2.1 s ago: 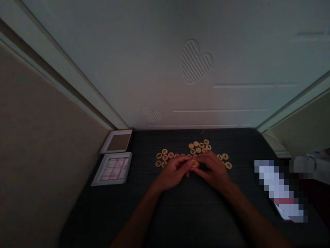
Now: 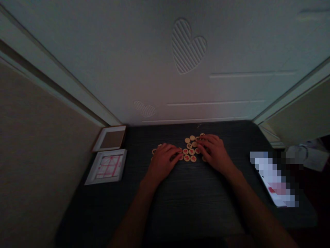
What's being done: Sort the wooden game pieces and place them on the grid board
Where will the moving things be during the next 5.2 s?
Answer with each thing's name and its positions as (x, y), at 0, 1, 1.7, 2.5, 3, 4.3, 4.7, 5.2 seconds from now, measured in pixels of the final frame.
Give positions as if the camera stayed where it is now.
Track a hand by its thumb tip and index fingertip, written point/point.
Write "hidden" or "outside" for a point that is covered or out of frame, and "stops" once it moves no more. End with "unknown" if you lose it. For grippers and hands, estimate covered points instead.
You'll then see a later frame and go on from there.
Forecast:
round wooden piece, dark character: (203, 136) (216, 135) (222, 150) stops
round wooden piece, dark character: (205, 141) (205, 141) (205, 141) (205, 141) (206, 140) (225, 165) (225, 163) (226, 163)
left hand: (182, 155)/(183, 153) (179, 150)/(181, 147) (177, 150)/(180, 147) (177, 150)/(180, 147) (178, 150)/(180, 148) (180, 150)/(181, 151) (179, 150)/(180, 150) (134, 139)/(147, 137)
right hand: (200, 147)/(197, 142) (216, 138)/(217, 135) (199, 161)/(197, 155) (199, 161)/(198, 156) (209, 143)/(205, 140) (225, 169)/(228, 167) (224, 166)/(227, 163) (232, 165)/(230, 162)

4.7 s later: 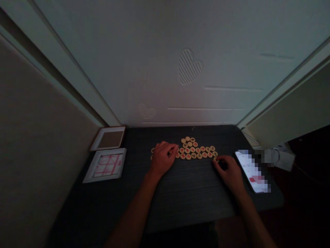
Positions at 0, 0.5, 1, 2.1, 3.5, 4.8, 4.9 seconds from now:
round wooden piece, dark character: (216, 160) (217, 159) (216, 158) (209, 142) hidden (211, 144) (211, 144)
round wooden piece, dark character: (185, 145) (185, 145) (185, 145) (173, 140) (160, 146) stops
left hand: (177, 148)/(178, 149) (139, 136)/(149, 136) (181, 139)/(181, 140) (176, 142)/(173, 140) (159, 145)/(159, 143) (157, 151)/(156, 145) (158, 151)/(156, 145)
right hand: (215, 162)/(217, 160) (222, 161)/(220, 159) (218, 162)/(218, 159) (209, 141)/(209, 143) (199, 145)/(198, 145) (166, 152)/(159, 150) (166, 153)/(160, 150)

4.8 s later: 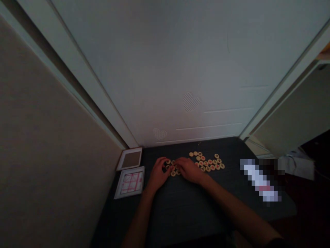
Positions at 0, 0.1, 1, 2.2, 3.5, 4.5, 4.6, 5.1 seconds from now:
round wooden game piece: (191, 154) (191, 154) (191, 154) (194, 152) (193, 145) (187, 149) stops
round wooden game piece: (199, 158) (199, 158) (199, 158) (199, 158) (199, 158) hidden hidden (194, 147)
left hand: (171, 166)/(170, 161) (171, 167)/(170, 161) (168, 160)/(169, 158) (194, 154)/(195, 152) (193, 147)/(193, 148) (186, 148)/(187, 154) (186, 148)/(186, 155) (188, 145)/(185, 154)
right hand: (179, 167)/(173, 165) (178, 168)/(173, 166) (201, 156)/(200, 152) (200, 151)/(197, 151) (206, 153)/(204, 151) (195, 153)/(193, 152) (195, 152)/(193, 152) (193, 149)/(192, 148)

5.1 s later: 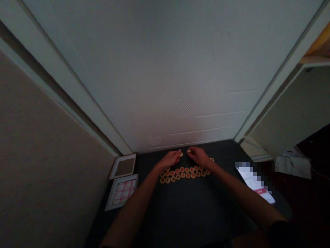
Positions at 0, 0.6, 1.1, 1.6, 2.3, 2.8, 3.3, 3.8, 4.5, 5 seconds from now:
round wooden game piece: hidden hidden hidden hidden (184, 186) (182, 182) (175, 167) (175, 161) (174, 166) (173, 167)
round wooden piece, red character: hidden (195, 152) (195, 154) (194, 170) (199, 184) stops
left hand: (182, 150)/(179, 159) (183, 156)/(182, 158) (179, 151)/(180, 151) (182, 167)/(181, 168) (188, 185)/(187, 183) (183, 182)/(183, 180) (176, 169)/(174, 164) (176, 162)/(177, 161) (175, 166)/(176, 165) (173, 162)/(173, 164)
right hand: (188, 153)/(187, 153) (195, 147)/(194, 148) (196, 149)/(194, 150) (195, 167)/(191, 169) (198, 185)/(195, 185) stops

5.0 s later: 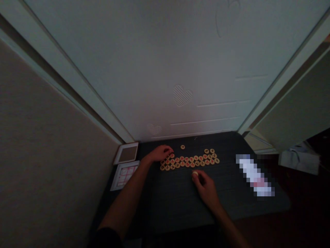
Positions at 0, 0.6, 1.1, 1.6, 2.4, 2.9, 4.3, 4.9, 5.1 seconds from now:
round wooden piece, red character: (195, 174) (195, 174) (194, 174) (194, 174) (196, 171) (193, 171) (202, 146) (201, 150) (202, 151)
left hand: (172, 151)/(173, 153) (172, 151)/(174, 152) (180, 153)/(183, 154) (181, 154)/(183, 154) (190, 173)/(192, 172) (191, 179)/(192, 177) (188, 175)/(188, 174) stops
right hand: (194, 175)/(192, 174) (194, 175)/(192, 174) (193, 175)/(191, 174) (194, 176)/(191, 174) (196, 172)/(194, 172) (192, 171)/(190, 172) (201, 146)/(200, 145) (200, 150)/(201, 150) (201, 150)/(202, 150)

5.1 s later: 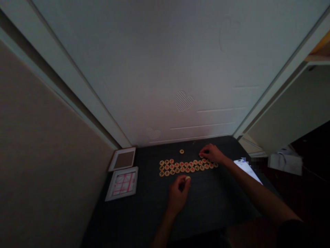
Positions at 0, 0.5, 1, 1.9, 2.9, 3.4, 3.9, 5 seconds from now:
round wooden game piece: (181, 152) (181, 152) (181, 152) (181, 152) (181, 152) hidden hidden (181, 177)
round wooden game piece: (188, 178) (186, 177) (186, 178) (190, 179) (189, 173) (177, 159) stops
left hand: (190, 180)/(189, 180) (189, 179)/(188, 177) (188, 180)/(188, 178) (188, 180)/(189, 177) (182, 185)/(183, 181) (176, 188)/(178, 186) (176, 188)/(178, 186) (175, 182)/(177, 181)
right hand: (200, 155)/(201, 155) (202, 155)/(202, 155) (205, 168)/(202, 166) (192, 181)/(190, 178) (190, 173)/(189, 171) (177, 157)/(176, 159) (177, 159)/(177, 160) (183, 180)/(179, 171)

